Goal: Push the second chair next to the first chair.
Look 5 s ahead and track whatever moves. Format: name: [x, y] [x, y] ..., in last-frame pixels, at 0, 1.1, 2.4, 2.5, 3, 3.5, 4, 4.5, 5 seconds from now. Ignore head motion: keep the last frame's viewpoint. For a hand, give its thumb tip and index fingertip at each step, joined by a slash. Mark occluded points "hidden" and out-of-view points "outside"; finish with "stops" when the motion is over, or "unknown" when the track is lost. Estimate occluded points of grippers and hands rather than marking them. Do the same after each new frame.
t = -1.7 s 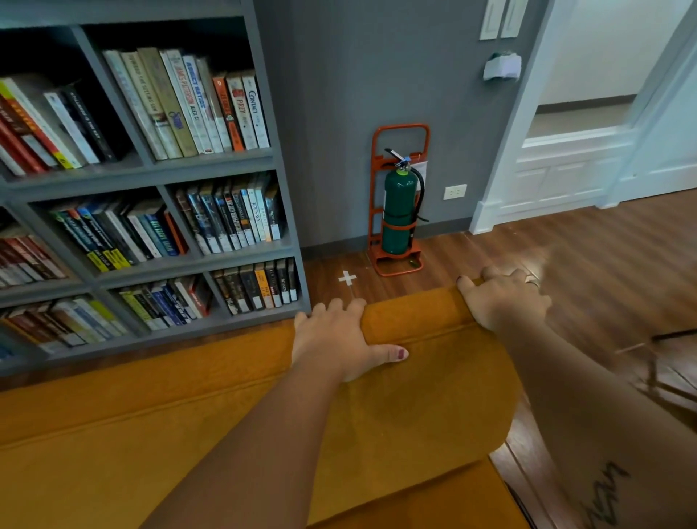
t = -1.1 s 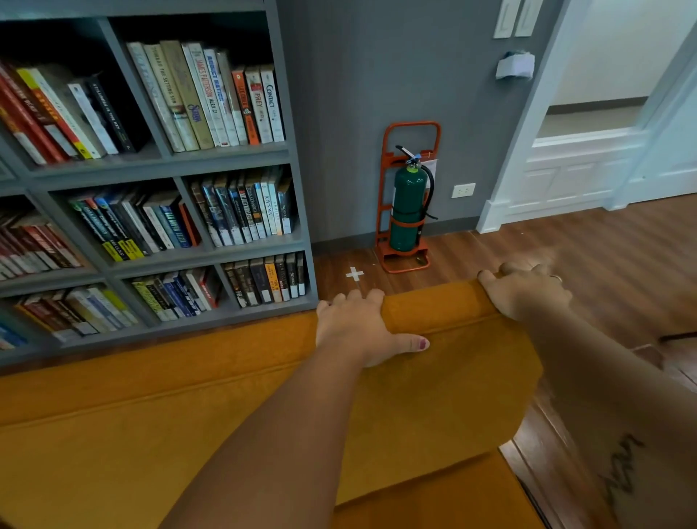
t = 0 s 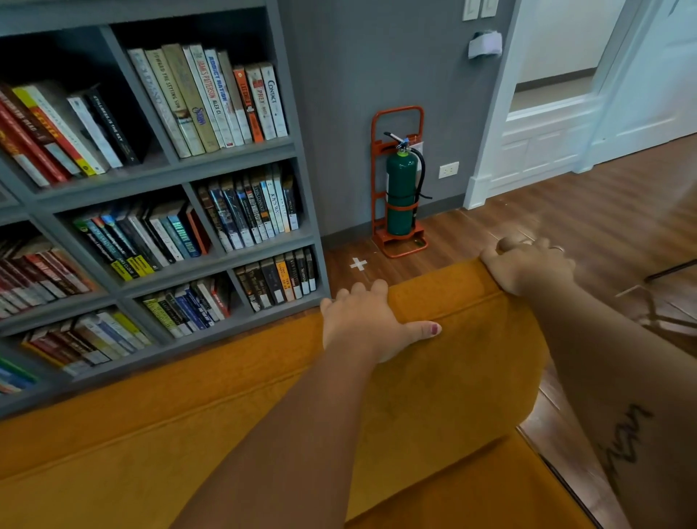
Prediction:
mustard yellow chair: [392, 436] [386, 449] outside outside outside outside outside outside outside
left hand: [440, 322]/[385, 281] [441, 329]/[385, 288] [267, 426]/[240, 349] [237, 441]/[213, 356] [176, 470]/[167, 379] [125, 480]/[129, 389] [140, 475]/[133, 383] [249, 453]/[240, 350] [264, 442]/[252, 353]
right hand: [485, 245]/[500, 247] [489, 250]/[506, 250] [360, 318]/[381, 307] [320, 329]/[347, 319] [290, 340]/[330, 328] [244, 349]/[289, 333] [248, 347]/[286, 332] [396, 294]/[417, 301] [413, 295]/[442, 296]

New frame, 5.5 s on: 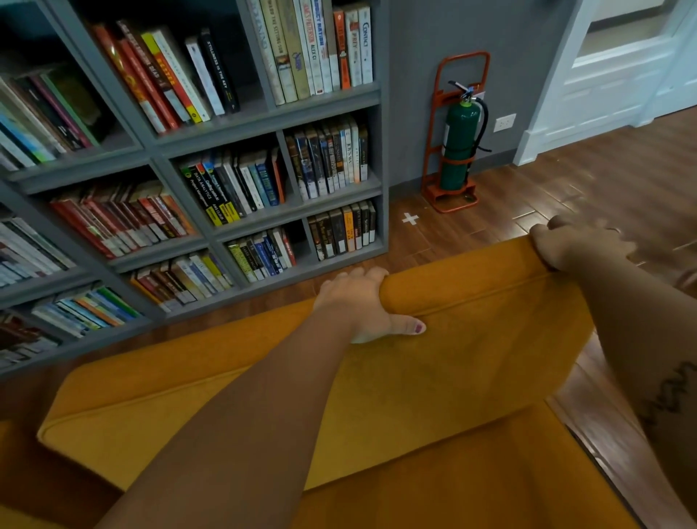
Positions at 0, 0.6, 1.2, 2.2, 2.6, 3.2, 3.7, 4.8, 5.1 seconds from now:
mustard yellow chair: [359, 425] [338, 453] [346, 445] [332, 470] [315, 479] [311, 480] [311, 486] [383, 426] [383, 426]
left hand: [425, 323]/[388, 270] [255, 368]/[226, 316] [245, 368]/[208, 321] [233, 393]/[200, 339] [221, 396]/[191, 343] [210, 405]/[192, 342] [207, 409]/[194, 342] [158, 474]/[140, 389] outside/[97, 464]
right hand: [538, 228]/[556, 232] [298, 297]/[320, 289] [286, 301]/[307, 287] [278, 316]/[307, 299] [269, 317]/[300, 301] [269, 317]/[303, 304] [270, 315]/[301, 305] [250, 445]/[282, 364] outside/[309, 415]

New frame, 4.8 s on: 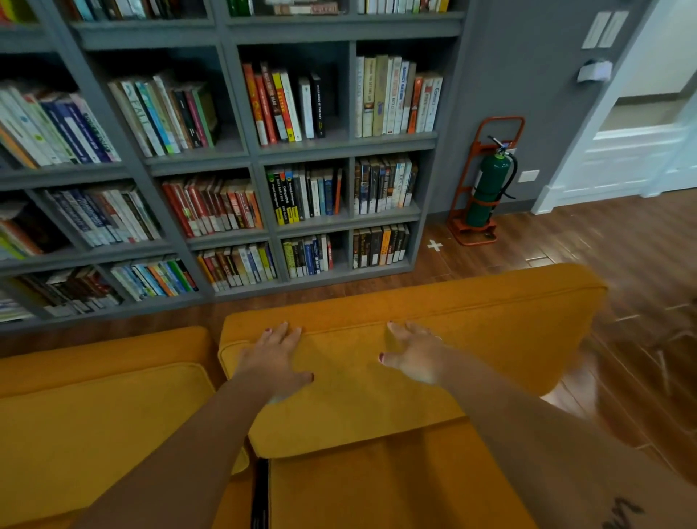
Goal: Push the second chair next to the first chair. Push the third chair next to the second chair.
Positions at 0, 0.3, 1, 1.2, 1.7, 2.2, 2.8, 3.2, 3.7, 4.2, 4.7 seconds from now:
left hand: [315, 366]/[297, 318] [318, 396]/[300, 346] outside/[629, 495] outside outside outside outside outside outside outside outside
right hand: [379, 354]/[391, 316] [416, 379]/[427, 334] outside outside unknown

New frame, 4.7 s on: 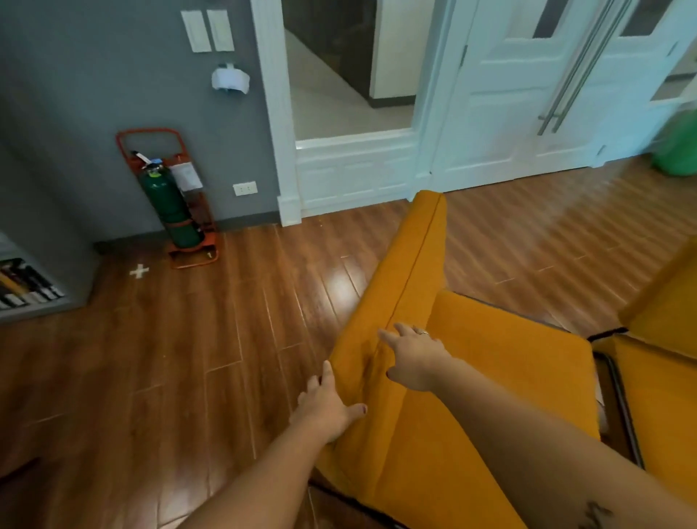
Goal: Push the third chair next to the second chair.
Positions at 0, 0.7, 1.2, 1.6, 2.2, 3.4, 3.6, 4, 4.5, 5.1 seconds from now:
mustard yellow chair: [436, 420] [424, 339] [417, 325] [407, 398] [402, 382] [350, 349] [338, 344] [316, 329] [312, 315] [303, 312]
left hand: [367, 401]/[322, 357] [368, 409]/[312, 364] [360, 398]/[314, 356] [359, 395]/[317, 352] [342, 369]/[306, 326] [279, 304]/[262, 264] [264, 289]/[250, 251] [236, 261]/[225, 226] [225, 237]/[219, 205] [219, 226]/[213, 196]
right hand: [390, 367]/[379, 325] [380, 382]/[334, 333] [374, 381]/[330, 333] [371, 379]/[328, 330] [354, 356]/[318, 309] [291, 297]/[278, 254] [277, 285]/[269, 243] [255, 262]/[252, 223] [241, 241]/[247, 204] [238, 231]/[245, 196]

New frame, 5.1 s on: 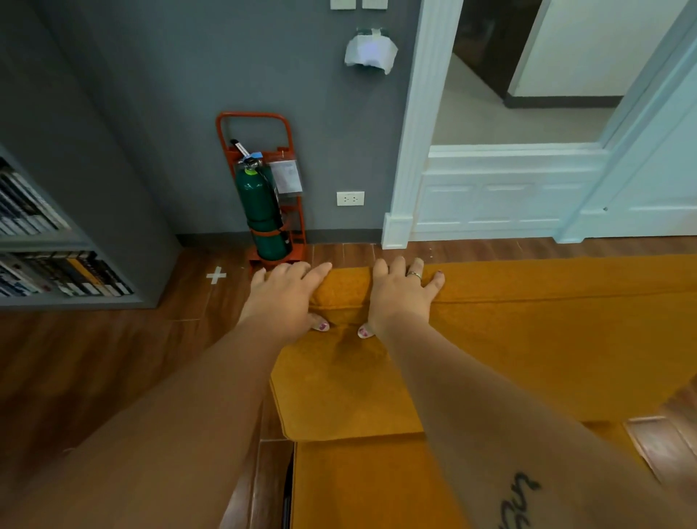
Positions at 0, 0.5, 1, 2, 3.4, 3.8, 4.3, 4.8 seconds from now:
mustard yellow chair: [408, 414] [680, 448] stops
left hand: [327, 312]/[327, 252] [326, 349]/[306, 277] outside/[275, 498] unknown
right hand: [357, 325]/[380, 257] [397, 363]/[401, 288] outside unknown

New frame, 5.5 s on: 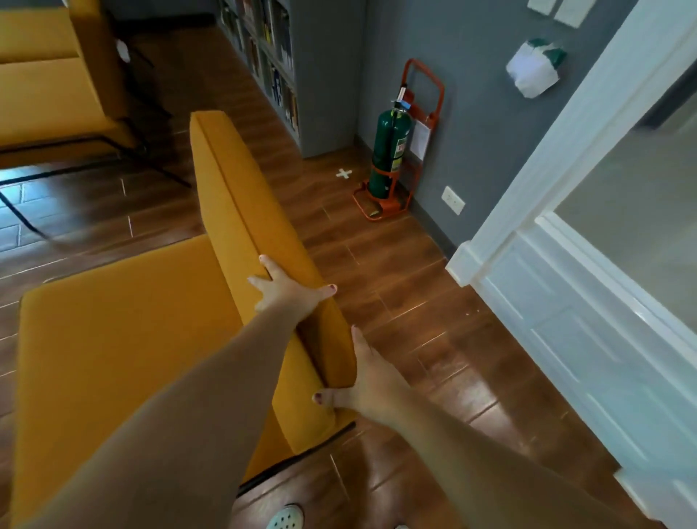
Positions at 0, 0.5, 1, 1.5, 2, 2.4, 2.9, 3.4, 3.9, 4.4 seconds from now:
mustard yellow chair: [191, 316] [192, 332] [189, 322] [158, 290] [114, 258] [97, 240] [85, 223] [64, 201] [53, 179] [40, 165]
left hand: [335, 281]/[257, 255] [326, 277]/[254, 255] [316, 267]/[243, 248] [272, 238]/[201, 216] [226, 212]/[159, 188] [206, 195]/[143, 174] [190, 180]/[130, 159] [165, 159]/[108, 139] [145, 140]/[90, 119] [126, 125]/[71, 105]
right hand: [308, 394]/[353, 320] [313, 381]/[348, 315] [304, 365]/[338, 305] [252, 322]/[290, 269] [196, 282]/[237, 237] [176, 261]/[215, 219] [158, 239]/[196, 201] [122, 208]/[167, 177] [103, 182]/[145, 154] [85, 165]/[126, 138]

